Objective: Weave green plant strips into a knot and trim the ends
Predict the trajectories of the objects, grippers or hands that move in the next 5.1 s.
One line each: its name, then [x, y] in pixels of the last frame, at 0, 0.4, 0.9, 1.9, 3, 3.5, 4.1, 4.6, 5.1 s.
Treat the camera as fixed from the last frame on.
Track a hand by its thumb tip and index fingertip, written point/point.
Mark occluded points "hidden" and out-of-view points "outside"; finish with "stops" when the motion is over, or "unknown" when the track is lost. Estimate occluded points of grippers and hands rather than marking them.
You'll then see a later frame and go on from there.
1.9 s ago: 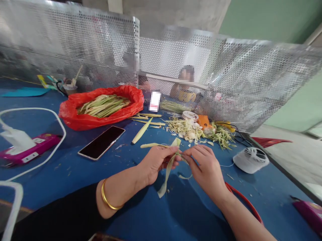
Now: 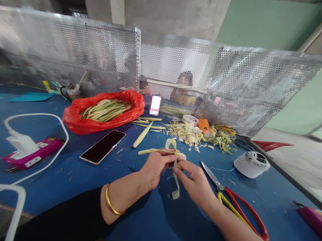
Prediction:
pale green knotted plant strips: [176, 154] [174, 152] [174, 150] [190, 163] [180, 164] [177, 156] [184, 154] [176, 156] [182, 170]
left hand: [181, 157]/[179, 152] [174, 148]/[179, 150] [178, 150]/[176, 149] [177, 144]/[181, 154] [179, 158]/[183, 162] [184, 161]/[178, 169] [181, 155]/[174, 168] [180, 152]/[180, 152] [185, 182]/[186, 191]
right hand: [174, 166]/[181, 180] [184, 158]/[182, 155] [184, 157]/[183, 165] [192, 150]/[193, 162] [183, 169]/[179, 170] [182, 156]/[176, 159] [184, 154]/[183, 160] [180, 162]/[175, 167] [179, 164]/[177, 170]

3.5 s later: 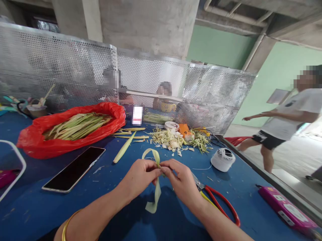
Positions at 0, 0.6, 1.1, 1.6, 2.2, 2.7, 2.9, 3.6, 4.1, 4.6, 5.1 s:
pale green knotted plant strips: [158, 166] [165, 162] [158, 166] [164, 179] [147, 171] [154, 174] [161, 171] [165, 167] [155, 162] [156, 170] [165, 169]
left hand: [165, 169]/[160, 179] [162, 165]/[156, 179] [161, 161]/[162, 161] [168, 191]/[169, 200] [153, 156]/[154, 159] [160, 164]/[161, 165] [161, 166]/[163, 168] [163, 169]/[167, 167] [157, 160]/[157, 157] [162, 168]/[161, 162] [165, 170]/[166, 170]
right hand: [163, 166]/[158, 169] [165, 163]/[164, 169] [162, 171]/[158, 177] [160, 174]/[159, 180] [151, 202]/[144, 193] [151, 195]/[150, 203] [168, 168]/[167, 171] [168, 161]/[171, 170] [161, 168]/[167, 166] [158, 177]/[154, 176] [169, 162]/[174, 173]

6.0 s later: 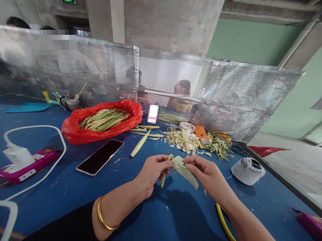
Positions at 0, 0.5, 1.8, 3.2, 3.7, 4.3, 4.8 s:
pale green knotted plant strips: [175, 163] [176, 164] [180, 172] [185, 183] [185, 182] [190, 196] [190, 198]
left hand: [175, 162]/[175, 162] [177, 164]/[176, 163] [179, 173]/[175, 168] [184, 185]/[179, 178] [179, 182]/[185, 173] [186, 202]/[195, 196] [192, 205]/[196, 199]
right hand: [186, 164]/[182, 165] [193, 161]/[187, 164] [185, 171]/[189, 178] [182, 168]/[184, 175] [181, 167]/[185, 175] [180, 166]/[186, 173] [185, 160]/[185, 167]

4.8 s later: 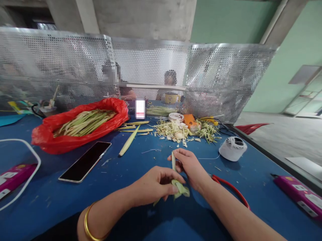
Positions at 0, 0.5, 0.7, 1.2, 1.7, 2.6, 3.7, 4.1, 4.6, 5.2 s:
pale green knotted plant strips: [178, 185] [176, 180] [175, 179] [174, 182] [169, 178] [161, 165] [161, 153] [159, 154] [161, 159] [159, 161]
left hand: [179, 191]/[184, 185] [177, 164]/[173, 184] [177, 167]/[170, 186] [179, 174]/[173, 187] [173, 167]/[174, 175] [166, 157]/[169, 159] [164, 162]/[165, 147] [164, 154]/[163, 146] [167, 157]/[168, 155] [167, 160]/[166, 161]
right hand: [171, 151]/[172, 157] [174, 146]/[175, 156] [172, 148]/[171, 157] [167, 153]/[166, 162] [167, 155]/[166, 163] [164, 163]/[162, 160] [162, 164]/[166, 174] [162, 171]/[169, 179] [168, 154]/[172, 162] [171, 153]/[169, 156]

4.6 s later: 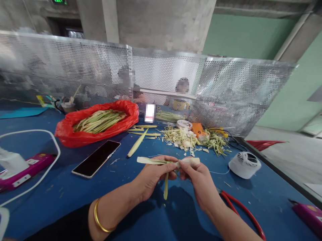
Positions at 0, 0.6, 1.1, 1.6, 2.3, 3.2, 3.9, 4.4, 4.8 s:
pale green knotted plant strips: [171, 165] [169, 167] [171, 163] [172, 169] [173, 181] [170, 168] [170, 159] [168, 164] [168, 161]
left hand: [178, 164]/[178, 162] [177, 167]/[176, 168] [174, 160]/[176, 159] [176, 162]/[178, 165] [179, 184]/[180, 189] [175, 163]/[179, 169] [175, 162]/[175, 157] [174, 167]/[174, 164] [169, 157]/[172, 162]
right hand: [179, 161]/[181, 170] [181, 160]/[179, 163] [188, 157]/[188, 161] [175, 167]/[168, 167] [174, 168]/[172, 169] [183, 161]/[183, 161] [181, 162]/[179, 159] [180, 164]/[178, 171] [181, 163]/[176, 168]

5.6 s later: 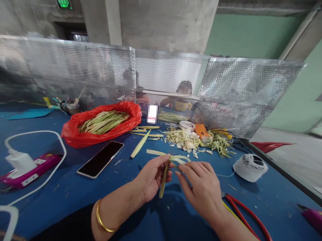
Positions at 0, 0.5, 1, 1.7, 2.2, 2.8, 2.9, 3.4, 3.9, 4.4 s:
pale green knotted plant strips: [170, 159] [173, 164] [176, 169] [173, 166] [174, 171] [172, 163] [172, 162] [173, 162] [172, 162] [178, 174]
left hand: [170, 155]/[170, 161] [175, 158]/[176, 166] [178, 165]/[182, 168] [176, 163]/[181, 167] [179, 172]/[180, 174] [177, 167]/[179, 162] [178, 167]/[178, 161] [178, 166]/[178, 159] [178, 166]/[179, 161] [186, 173]/[188, 180]
right hand: [180, 172]/[177, 171] [180, 170]/[177, 176] [182, 171]/[178, 178] [179, 165]/[176, 164] [180, 164]/[178, 169] [181, 160]/[177, 167] [179, 161]/[172, 171] [173, 171]/[172, 183] [182, 168]/[181, 180] [182, 164]/[179, 170]

